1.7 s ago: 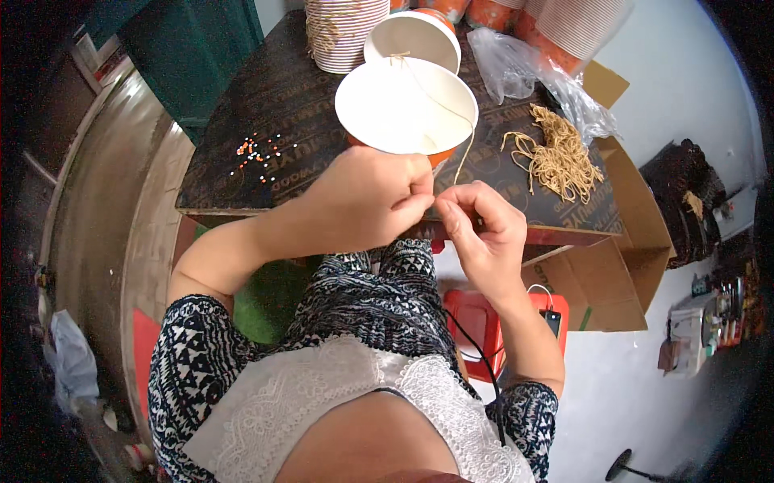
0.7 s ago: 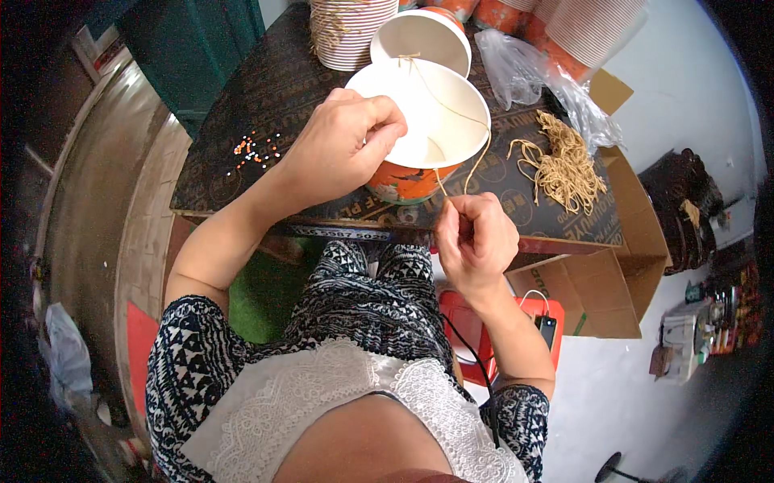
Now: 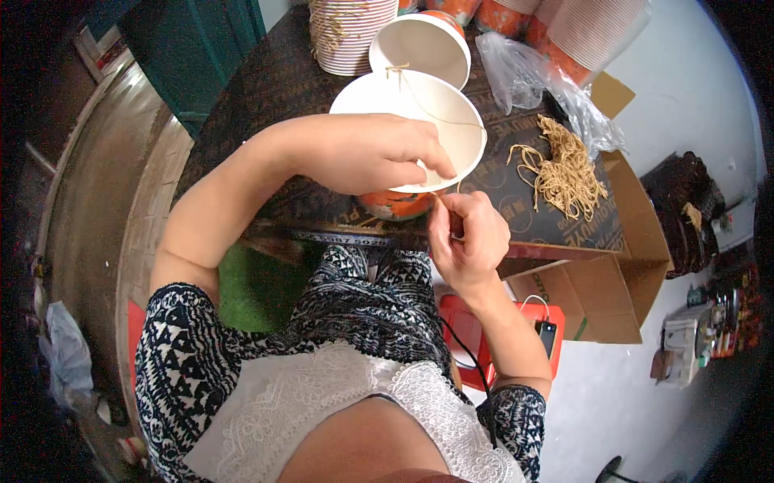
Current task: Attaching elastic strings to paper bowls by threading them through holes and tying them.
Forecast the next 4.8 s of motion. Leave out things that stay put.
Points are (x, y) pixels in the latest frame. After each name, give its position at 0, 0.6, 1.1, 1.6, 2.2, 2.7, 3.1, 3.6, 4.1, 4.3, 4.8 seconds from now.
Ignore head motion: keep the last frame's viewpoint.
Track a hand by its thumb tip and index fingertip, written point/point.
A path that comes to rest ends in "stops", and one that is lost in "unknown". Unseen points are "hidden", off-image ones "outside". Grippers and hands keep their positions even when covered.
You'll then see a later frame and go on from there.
orange paper bowl: (409, 139) (418, 148) (418, 148) (419, 149) (422, 150) (416, 150) stops
tan elastic string: (481, 130) (488, 141) (490, 142) (490, 152) (471, 170) (461, 146) (464, 144) (465, 146) (463, 156) stops
left hand: (421, 170)/(443, 166) (416, 178)/(411, 181) (419, 179)/(405, 183) (448, 168)/(435, 174) (452, 170)/(443, 173) (451, 192)/(455, 185) (452, 181)/(442, 183) (442, 180)/(439, 185) (445, 168)/(445, 167) (446, 170)/(444, 165) (452, 171)/(454, 163)
right hand: (436, 200)/(444, 204) (432, 213)/(443, 204) (438, 215)/(445, 204) (463, 218)/(457, 203) (482, 211)/(470, 199) (465, 164)/(469, 153) (478, 188)/(477, 172) (460, 187)/(468, 169) (455, 195)/(460, 190) (451, 197)/(454, 191) (455, 189)/(458, 180)

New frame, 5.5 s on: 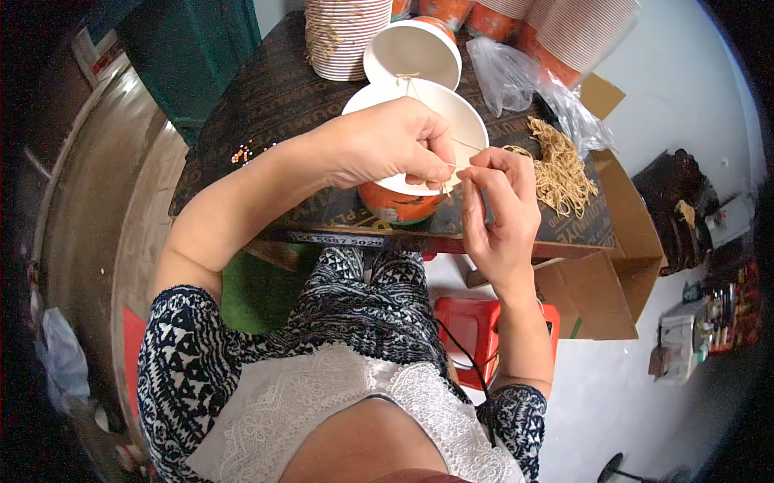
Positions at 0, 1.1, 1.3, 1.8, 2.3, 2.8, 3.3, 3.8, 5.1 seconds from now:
tan elastic string: (463, 146) (462, 153) (461, 153) (455, 149) (447, 165) (433, 168) (443, 167) (445, 177) (445, 174)
left hand: (449, 179)/(444, 175) (440, 191)/(442, 180) (435, 178)/(439, 166) (433, 166)/(432, 158) (438, 167)/(434, 161) (423, 144)/(416, 146) (430, 166)/(425, 164) (431, 177)/(432, 174) (437, 181)/(429, 176)
right hand: (461, 188)/(466, 177) (455, 194)/(460, 180) (455, 187)/(459, 173) (455, 182)/(453, 159) (448, 183)/(457, 174) (450, 201)/(456, 193) (452, 174)/(455, 173) (453, 175)/(455, 173) (452, 178)/(450, 179)

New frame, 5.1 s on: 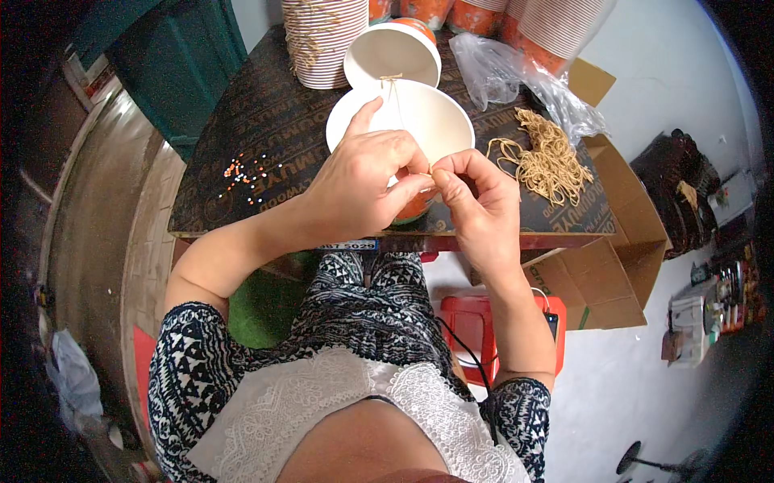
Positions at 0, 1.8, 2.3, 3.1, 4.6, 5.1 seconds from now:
orange paper bowl: (402, 145) (415, 124) (364, 86) outside hidden hidden
tan elastic string: (428, 173) (444, 147) (407, 79) hidden hidden hidden
orange paper bowl: (392, 53) (392, 53) (392, 53) (392, 53) (409, 94) (423, 89)
orange paper bowl: (415, 25) (415, 25) (415, 25) (415, 25) (442, 49) (431, 34)
left hand: (420, 181)/(411, 177) (318, 159)/(315, 155) (328, 138)/(274, 98) unknown
right hand: (435, 176)/(435, 177) (452, 194)/(451, 168) (393, 166)/(387, 151) (487, 192)/(482, 185) (481, 191)/(479, 187) (496, 192)/(494, 183)

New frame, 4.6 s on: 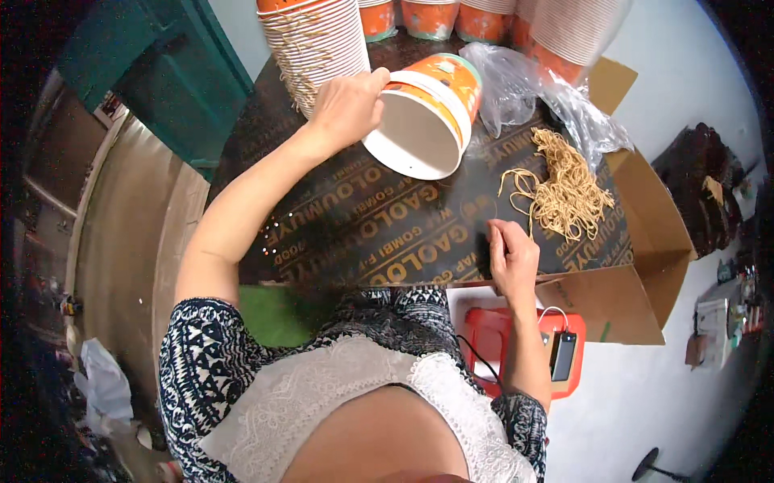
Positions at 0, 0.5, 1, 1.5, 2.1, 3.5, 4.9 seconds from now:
orange paper bowl: (417, 127) (432, 122) (370, 160) (362, 171) (358, 167) stops
orange paper bowl: (447, 80) (433, 63) (442, 97) stops
tan elastic string: hidden hidden (528, 214) (510, 224) (509, 242) (499, 241) (489, 259)
left hand: (376, 95)/(378, 85) (384, 101)/(414, 69) (301, 149)/(319, 113) (287, 156)/(282, 139) (496, 242)/(490, 252) (476, 259)/(470, 271) (400, 261)/(389, 266)
right hand: (494, 230)/(493, 225) (509, 231)/(508, 222) (536, 232)/(539, 227) (515, 244)/(517, 244) (486, 273)/(489, 274) (519, 221)/(522, 193) (421, 261)/(408, 257)

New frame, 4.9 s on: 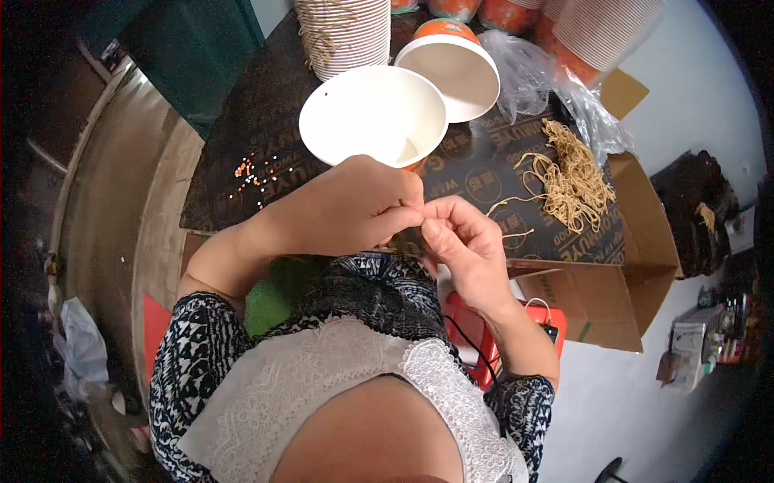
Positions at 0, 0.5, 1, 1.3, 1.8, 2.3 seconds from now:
tan elastic string: (498, 227) (448, 246) (446, 243) stops
left hand: (410, 218)/(398, 223) (398, 119)/(390, 128) (404, 136)/(406, 133) (408, 149)/(414, 138) (412, 151)/(421, 148) (415, 154)/(419, 157)
right hand: (430, 221)/(417, 217) (449, 169)/(446, 171) (441, 161)/(438, 167) (436, 158)/(435, 164) (436, 159)/(432, 163) (429, 155)/(426, 156)

